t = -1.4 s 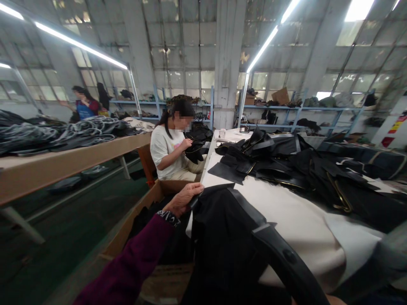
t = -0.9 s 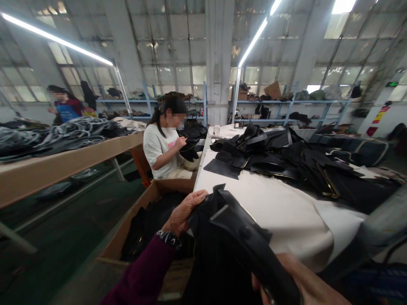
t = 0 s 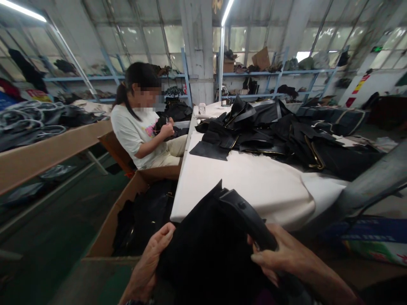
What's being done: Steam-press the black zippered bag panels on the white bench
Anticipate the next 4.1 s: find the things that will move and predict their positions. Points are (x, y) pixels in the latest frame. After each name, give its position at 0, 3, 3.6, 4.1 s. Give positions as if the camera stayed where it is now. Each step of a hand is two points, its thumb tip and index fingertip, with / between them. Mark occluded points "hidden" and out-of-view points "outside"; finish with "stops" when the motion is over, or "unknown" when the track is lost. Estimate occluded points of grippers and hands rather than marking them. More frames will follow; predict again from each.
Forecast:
black handheld steamer: (249, 220) hidden hidden (269, 253)
black zippered bag panel: (210, 254) (213, 210) (221, 191) (223, 275)
left hand: (177, 231)/(174, 238) (212, 180)/(212, 177) (209, 166)/(208, 168) (212, 214)/(217, 199)

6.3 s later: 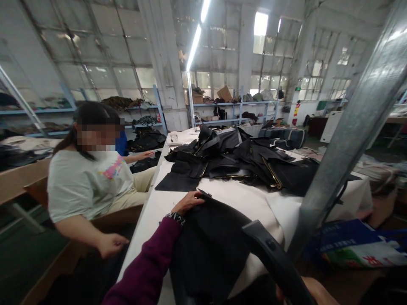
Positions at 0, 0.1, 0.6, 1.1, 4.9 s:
black handheld steamer: hidden hidden hidden outside (243, 278)
black zippered bag panel: (210, 250) (208, 252) (212, 286) outside hidden
black zippered bag panel: (181, 177) (181, 177) (181, 177) (181, 177) (169, 230)

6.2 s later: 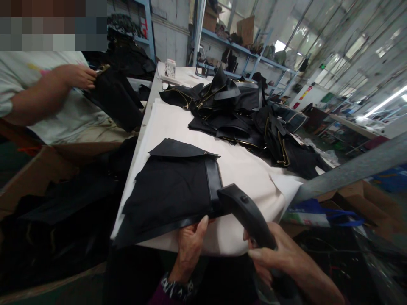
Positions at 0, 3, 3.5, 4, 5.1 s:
black handheld steamer: (248, 216) hidden hidden (258, 222) (285, 217)
black zippered bag panel: (172, 191) (183, 198) (190, 201) (195, 234) (207, 256)
left hand: (208, 215)/(210, 214) (166, 182)/(169, 185) (200, 158)/(193, 165) (213, 188)/(217, 182) (196, 208)/(202, 190)

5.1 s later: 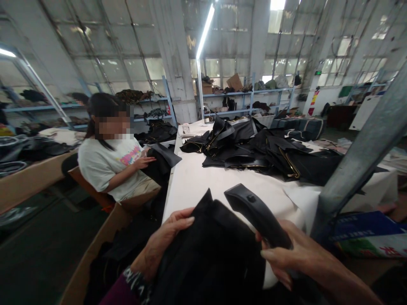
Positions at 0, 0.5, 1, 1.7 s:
black handheld steamer: (259, 216) (288, 235) (318, 255) (275, 279)
black zippered bag panel: (210, 254) (181, 188) (213, 217) (209, 212)
left hand: (198, 219)/(203, 208) (203, 162)/(216, 155) (225, 250)/(236, 240) (223, 242)/(223, 244)

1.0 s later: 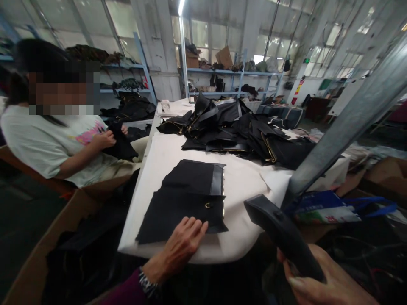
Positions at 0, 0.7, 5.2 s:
black handheld steamer: (283, 235) (242, 259) (189, 231)
black zippered bag panel: (188, 202) (183, 197) (178, 190)
left hand: (198, 233)/(210, 223) (196, 226)/(196, 228) (152, 216)/(148, 212)
right hand: (285, 275)/(276, 267) outside/(248, 294) (190, 275)/(192, 258)

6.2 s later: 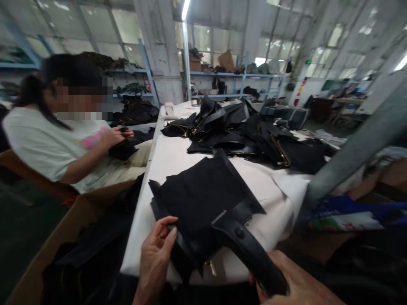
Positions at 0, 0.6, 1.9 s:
black handheld steamer: (249, 250) (306, 242) (281, 217)
left hand: (179, 224)/(177, 217) (243, 211)/(246, 202) (243, 215)/(245, 205)
right hand: outside/(264, 282) (314, 275)/(306, 271) (281, 233)/(282, 232)

